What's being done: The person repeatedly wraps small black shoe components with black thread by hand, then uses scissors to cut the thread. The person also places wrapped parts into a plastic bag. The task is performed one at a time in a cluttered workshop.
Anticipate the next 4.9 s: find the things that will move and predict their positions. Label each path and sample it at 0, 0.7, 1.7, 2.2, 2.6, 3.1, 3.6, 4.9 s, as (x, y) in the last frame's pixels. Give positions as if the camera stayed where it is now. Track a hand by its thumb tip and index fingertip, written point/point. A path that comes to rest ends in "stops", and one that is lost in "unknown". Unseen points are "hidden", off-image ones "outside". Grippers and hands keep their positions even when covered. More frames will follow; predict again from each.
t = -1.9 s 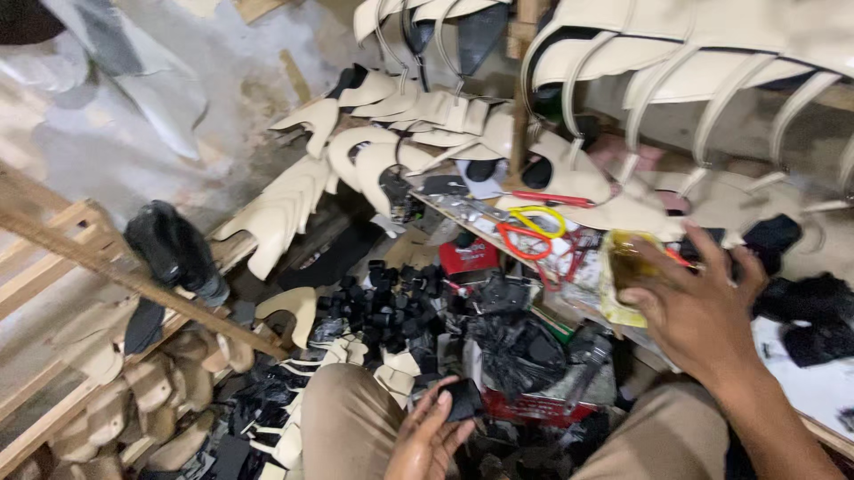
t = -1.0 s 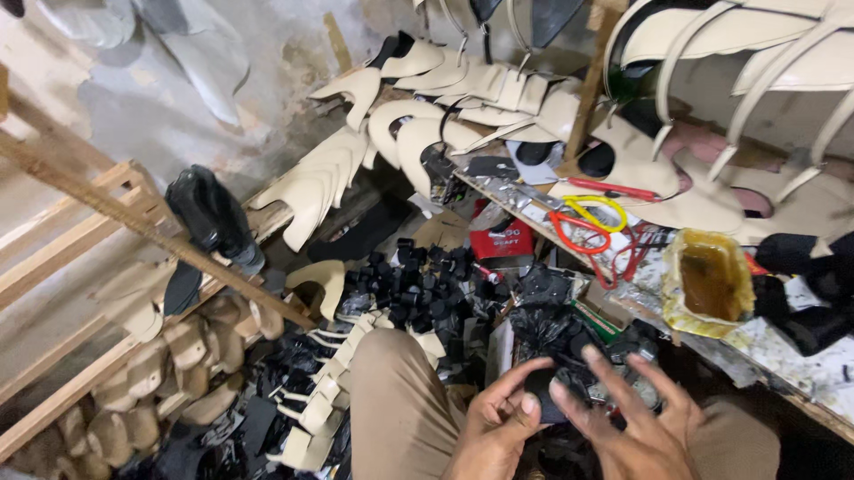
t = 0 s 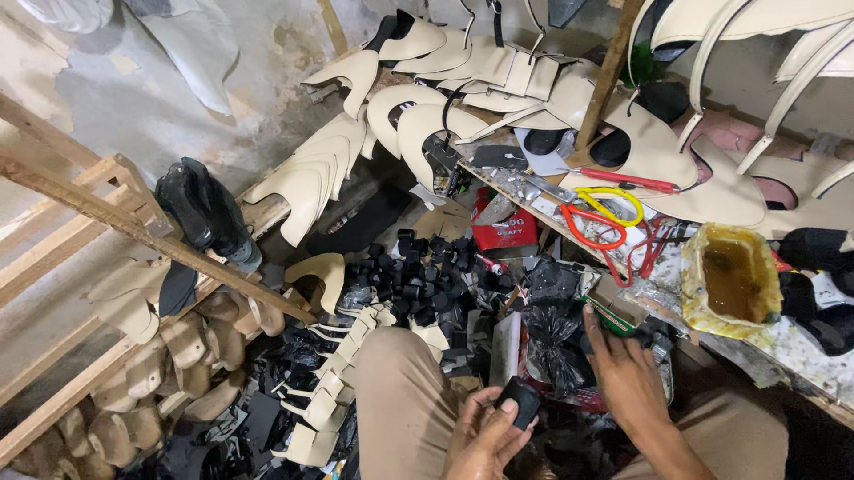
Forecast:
black block heel: (518, 401) (562, 369) (565, 401) (566, 412) (571, 413) (581, 422) (574, 420) (568, 427)
flat black heel tip: hidden (596, 394) (603, 402) (600, 409) (605, 407) (612, 418) (600, 424) (610, 427)
left hand: (511, 400)/(501, 391) (525, 355)/(555, 355) (559, 415)/(560, 379) (560, 428)/(563, 390) (571, 433)/(565, 392) (577, 437)/(576, 399) (572, 431)/(571, 392) (555, 446)/(560, 396)
right hand: (593, 362)/(591, 306) (610, 395)/(620, 354) (604, 426)/(653, 364) (602, 436)/(642, 365) (613, 426)/(648, 353) (627, 430)/(638, 356) (609, 432)/(634, 361) (602, 459)/(672, 383)

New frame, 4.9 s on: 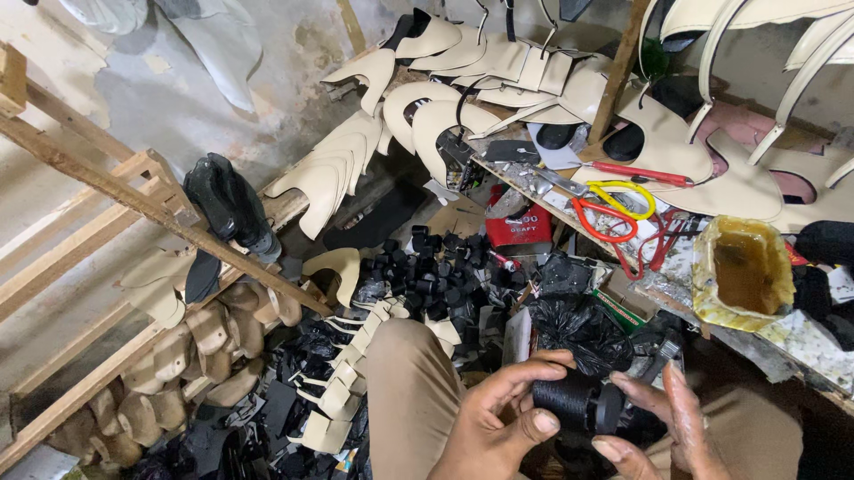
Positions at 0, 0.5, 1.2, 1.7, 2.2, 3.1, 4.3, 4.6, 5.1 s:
black block heel: (564, 401) (560, 406) (583, 405) (582, 399) (586, 409) (612, 401) (601, 394) (608, 398) (606, 385)
flat black heel tip: (610, 409) (598, 409) (625, 422) (639, 437) (628, 432) (613, 447) (606, 430) (609, 434) (599, 415)
left hand: (550, 418)/(558, 374) (563, 427)/(565, 387) (569, 407)/(574, 366) (560, 421)/(567, 367) (569, 437)/(574, 389) (577, 454)/(580, 348) (619, 450)/(577, 340) (614, 446)/(599, 356) (605, 422)/(589, 353)
right hand: (602, 440)/(672, 366) (604, 445)/(644, 368) (644, 441)/(674, 356) (637, 470)/(723, 387) (628, 461)/(700, 380) (625, 451)/(711, 342) (651, 428)/(688, 343) (628, 439)/(655, 334) (626, 432)/(671, 353)

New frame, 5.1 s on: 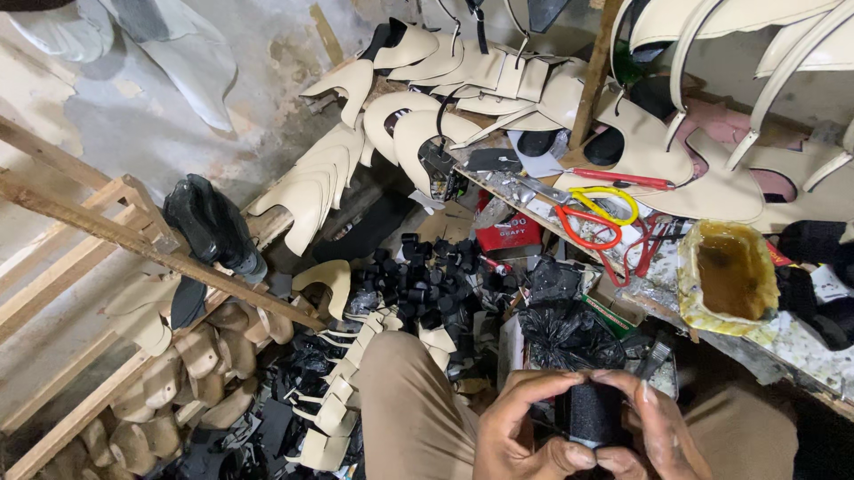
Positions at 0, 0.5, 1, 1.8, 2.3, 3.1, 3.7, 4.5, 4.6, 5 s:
black block heel: (592, 411) (610, 419) (477, 343) hidden hidden hidden hidden hidden hidden hidden
flat black heel tip: (587, 443) (628, 448) hidden hidden hidden hidden hidden hidden hidden hidden
black block heel: hidden hidden hidden outside (832, 328) (548, 367) (564, 373) (538, 365) (529, 362) (502, 364)
left hand: (591, 456)/(574, 379) (615, 468)/(595, 391) (487, 326)/(476, 326) (507, 306)/(503, 300) (615, 386)/(612, 358) (527, 358)/(541, 334) (547, 376)/(560, 339) (519, 367)/(527, 334) (517, 363)/(520, 332) (487, 357)/(492, 351)
right hand: (615, 455)/(657, 373) (726, 380)/(654, 328) (577, 347)/(602, 301) outside (793, 358)/outside (710, 305)/(729, 279) (596, 405)/(570, 374) (589, 397)/(573, 365) (587, 405)/(563, 371) (593, 365)/(598, 306)

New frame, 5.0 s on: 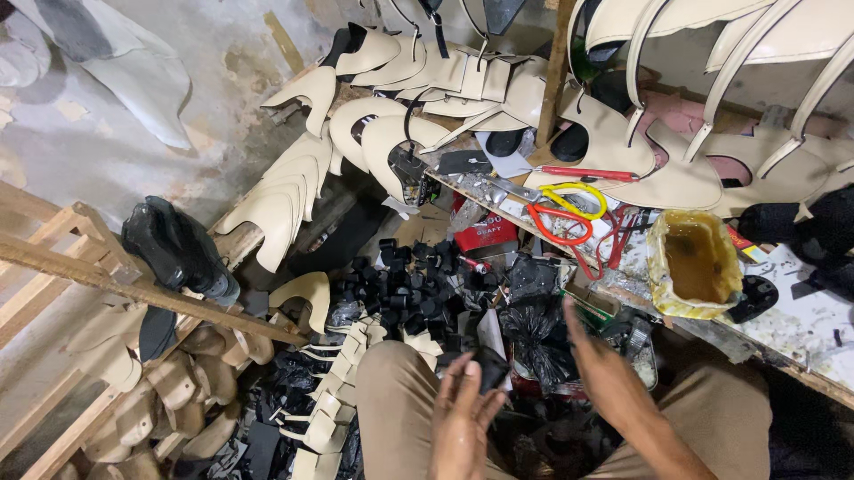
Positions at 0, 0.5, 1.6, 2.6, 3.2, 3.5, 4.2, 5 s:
black block heel: (487, 369) (505, 379) (543, 393) (537, 398) (565, 395) (567, 399) (566, 415) (590, 408)
flat black heel tip: hidden (595, 349) (580, 395) (573, 401) (571, 429) (573, 433) (572, 452) (617, 403)
left hand: (471, 365)/(476, 357) (494, 367)/(499, 351) (538, 407)/(537, 357) (541, 417)/(535, 365) (556, 446)/(539, 358) (571, 445)/(540, 363) (584, 473)/(549, 378) (573, 420)/(559, 364)
right hand: (576, 360)/(576, 302) (578, 348)/(617, 292) (587, 429)/(632, 343) (567, 423)/(614, 354) (583, 443)/(612, 341) (585, 436)/(615, 348) (587, 451)/(618, 368) (667, 369)/(639, 293)

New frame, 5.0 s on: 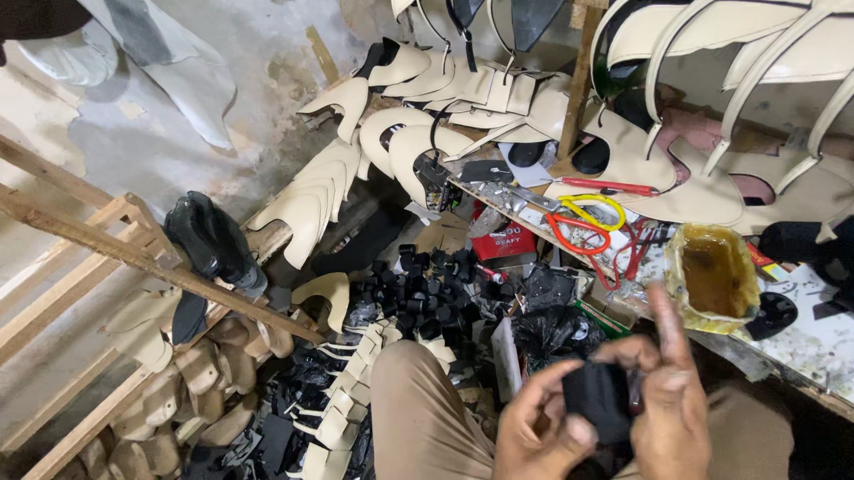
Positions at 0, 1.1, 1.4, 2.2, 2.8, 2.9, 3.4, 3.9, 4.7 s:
black block heel: (596, 400) (476, 329) hidden hidden hidden hidden hidden hidden hidden
black block heel: (771, 315) (771, 315) (771, 315) (771, 315) (583, 353) (566, 352) (538, 334) (580, 345) (491, 316)
left hand: (579, 410)/(569, 361) (485, 331)/(476, 327) (452, 275)/(449, 290) (513, 286)/(512, 286) (578, 322)/(594, 310) (556, 320)/(567, 309) (540, 308)/(540, 288) (581, 327)/(580, 297) (495, 297)/(491, 289)
right hand: (671, 363)/(649, 295) (596, 345)/(585, 305) (584, 367)/(580, 320) (761, 323)/(833, 245) (670, 326)/(703, 246) (680, 307)/(700, 258) (713, 309)/(737, 286) (635, 353)/(594, 317) (608, 349)/(633, 295)

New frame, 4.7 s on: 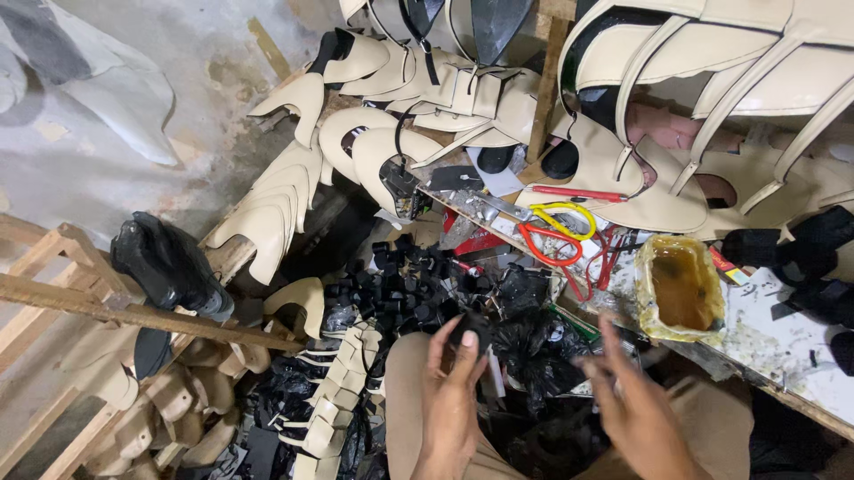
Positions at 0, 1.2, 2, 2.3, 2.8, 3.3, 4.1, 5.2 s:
black block heel: (470, 339) (493, 367) (548, 352) (547, 367) (542, 373) (559, 369) (559, 384) (554, 386)
flat black heel tip: hidden hidden (587, 366) (597, 376) (572, 377) (560, 401) (559, 418) (555, 411)
left hand: (473, 339)/(468, 324) (484, 351)/(490, 355) (517, 357)/(538, 330) (538, 382)/(536, 327) (544, 395)/(541, 346) (548, 421)/(531, 333) (581, 436)/(549, 351) (558, 439)/(527, 357)
right hand: (586, 378)/(609, 323) (557, 354)/(558, 299) (587, 393)/(650, 311) (597, 405)/(664, 313) (570, 409)/(610, 327) (567, 416)/(608, 323) (598, 407)/(630, 319) (586, 403)/(593, 323)

